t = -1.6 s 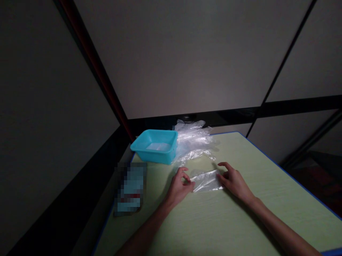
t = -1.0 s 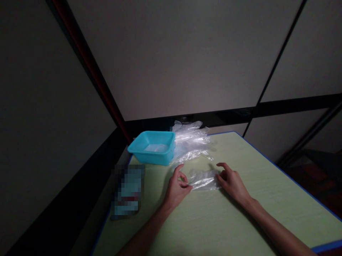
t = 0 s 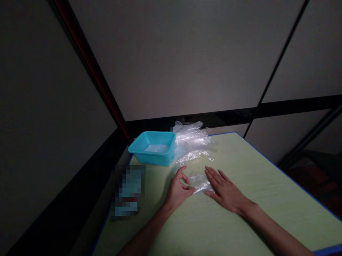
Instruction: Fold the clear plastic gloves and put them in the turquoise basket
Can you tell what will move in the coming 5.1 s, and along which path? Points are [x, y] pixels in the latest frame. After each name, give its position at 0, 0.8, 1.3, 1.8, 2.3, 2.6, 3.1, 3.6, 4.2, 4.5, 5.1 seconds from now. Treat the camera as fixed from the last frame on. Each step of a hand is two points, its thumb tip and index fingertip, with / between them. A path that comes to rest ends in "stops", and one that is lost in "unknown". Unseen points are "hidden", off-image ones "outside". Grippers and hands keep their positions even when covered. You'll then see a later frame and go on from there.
clear plastic glove: [202, 183] [202, 184] [203, 184] [207, 184] [205, 186] [204, 197] [205, 196] [203, 194] [203, 186] [199, 183] [196, 185]
left hand: [194, 189]/[186, 168] [218, 194]/[212, 173] [206, 197]/[199, 175] [200, 193]/[195, 172] [188, 181]/[187, 169] [187, 182]/[189, 172] [205, 216]/[205, 203] [207, 223]/[205, 206] [196, 195]/[197, 202] [193, 189]/[193, 189] [192, 188]/[186, 172]
right hand: [207, 193]/[204, 172] [211, 191]/[204, 174] [210, 193]/[206, 174] [221, 172]/[218, 175] [218, 178]/[221, 183] [222, 204]/[225, 212] [223, 215]/[228, 219] [220, 208]/[214, 208] [210, 191]/[213, 186] [204, 181]/[207, 176] [200, 195]/[195, 177]

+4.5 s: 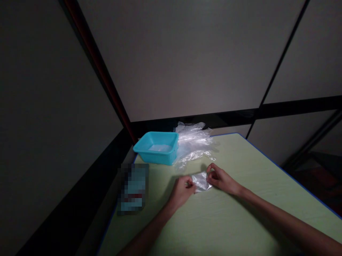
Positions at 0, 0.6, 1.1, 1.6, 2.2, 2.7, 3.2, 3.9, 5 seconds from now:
clear plastic glove: [200, 182] [197, 183] [199, 185] [200, 188] [202, 184] [202, 183] [202, 180] [174, 136] [157, 142]
left hand: [195, 187]/[195, 187] [194, 186]/[188, 171] [191, 185]/[188, 172] [207, 203]/[200, 179] [203, 200]/[199, 180] [195, 185]/[197, 190] [193, 182]/[194, 182] [174, 171]/[177, 158] [175, 170]/[178, 162]
right hand: [206, 179]/[209, 175] [202, 192]/[197, 175] unknown

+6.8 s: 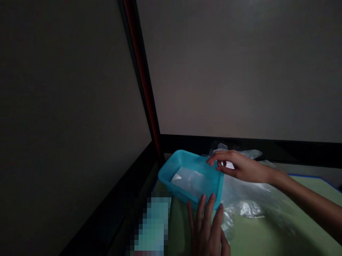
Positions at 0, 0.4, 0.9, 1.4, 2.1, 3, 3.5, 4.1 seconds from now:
clear plastic glove: hidden hidden [249, 184] [261, 191] outside outside outside outside
clear plastic glove: hidden hidden hidden hidden outside [279, 245] [247, 179] [258, 178]
left hand: [215, 230]/[223, 209] [214, 223]/[220, 202] [226, 241]/[241, 231] [227, 242]/[243, 236] [237, 235]/[249, 232] [252, 197]/[248, 206] [239, 159]/[235, 157] [288, 213]/[272, 192]
right hand: [217, 167]/[207, 167] [252, 208]/[243, 191] [249, 210]/[242, 185] [268, 203]/[261, 205] [309, 250]/[306, 251] outside outside/[325, 254] outside/[339, 227]

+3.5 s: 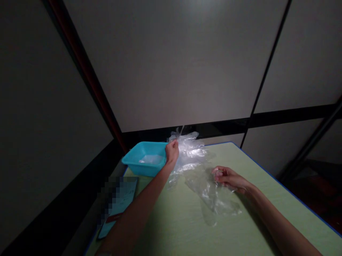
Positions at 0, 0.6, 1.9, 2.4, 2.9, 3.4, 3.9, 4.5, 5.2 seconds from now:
clear plastic glove: [212, 192] [223, 190] [206, 200] [207, 203] [214, 214] [208, 212] [200, 214] [197, 215] [203, 227]
left hand: [180, 140]/[180, 140] [196, 160]/[195, 154] [193, 185]/[194, 191] [187, 186]/[183, 183] [213, 212]/[217, 198] [213, 246]/[218, 209] outside/[238, 241] outside [197, 219]/[199, 196]
right hand: [214, 180]/[214, 174] [233, 187]/[217, 159] [224, 191]/[212, 180] [218, 181]/[215, 185] [219, 182]/[224, 185] [227, 172]/[229, 176] [196, 200]/[189, 181] [195, 201]/[191, 179] [202, 206]/[201, 183]

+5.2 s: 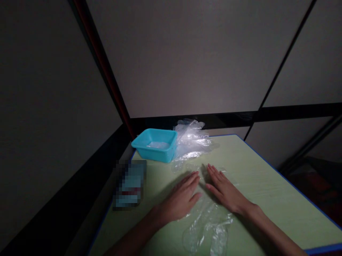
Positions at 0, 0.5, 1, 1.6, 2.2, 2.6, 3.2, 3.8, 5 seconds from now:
clear plastic glove: [206, 205] [203, 201] [208, 201] [206, 196] [214, 148] [210, 195] [206, 205] [207, 200] [208, 196]
left hand: [201, 198]/[203, 179] [198, 184]/[197, 169] [196, 179]/[194, 165] unknown
right hand: [206, 188]/[204, 169] [199, 187]/[199, 171] [225, 176]/[222, 166] [220, 164]/[224, 165] [242, 156]/[244, 159] [247, 207]/[246, 209] [213, 191]/[205, 178] [201, 184]/[198, 168] [218, 182]/[218, 167]

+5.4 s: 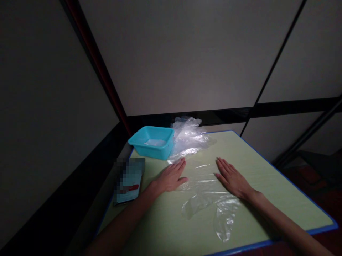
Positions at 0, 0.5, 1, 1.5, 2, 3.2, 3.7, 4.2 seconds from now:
left hand: [187, 180]/[186, 163] [196, 183]/[195, 168] [200, 189]/[195, 171] [193, 192]/[188, 171] [179, 192]/[175, 172] [180, 200]/[178, 180] [179, 182]/[179, 183] [179, 182]/[177, 176]
right hand: [216, 175]/[216, 161] [204, 173]/[202, 159] [209, 179]/[207, 164] [214, 177]/[213, 163] [218, 174]/[215, 160] [204, 211]/[195, 185] [203, 210]/[195, 185] unknown

